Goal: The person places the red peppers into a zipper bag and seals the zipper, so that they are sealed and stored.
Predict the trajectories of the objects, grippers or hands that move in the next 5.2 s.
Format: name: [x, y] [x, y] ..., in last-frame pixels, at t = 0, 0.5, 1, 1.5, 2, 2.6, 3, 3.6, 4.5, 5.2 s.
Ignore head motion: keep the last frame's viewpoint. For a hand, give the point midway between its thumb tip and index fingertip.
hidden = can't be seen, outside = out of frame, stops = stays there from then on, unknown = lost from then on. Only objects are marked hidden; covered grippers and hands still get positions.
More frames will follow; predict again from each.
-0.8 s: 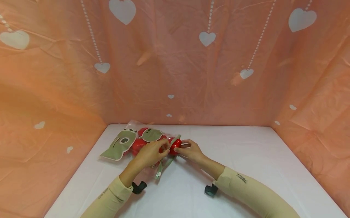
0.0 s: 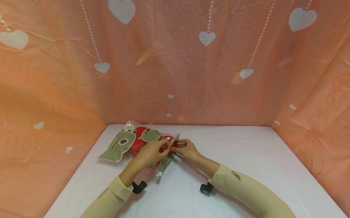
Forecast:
left hand: [167, 152] [167, 151] [167, 152] [166, 152] [163, 159] [155, 169] [153, 173] [152, 177] stops
right hand: [172, 146] [171, 145] [169, 145] [168, 146] [173, 154] [169, 168] [166, 174] [161, 179] [157, 175] [156, 173]

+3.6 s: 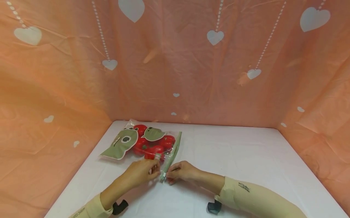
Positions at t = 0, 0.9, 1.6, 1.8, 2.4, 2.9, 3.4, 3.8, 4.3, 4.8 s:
right hand: [164, 176] [161, 173] [159, 171] [159, 171] [160, 170] [163, 168] [168, 162] [169, 159] [170, 157] [172, 154]

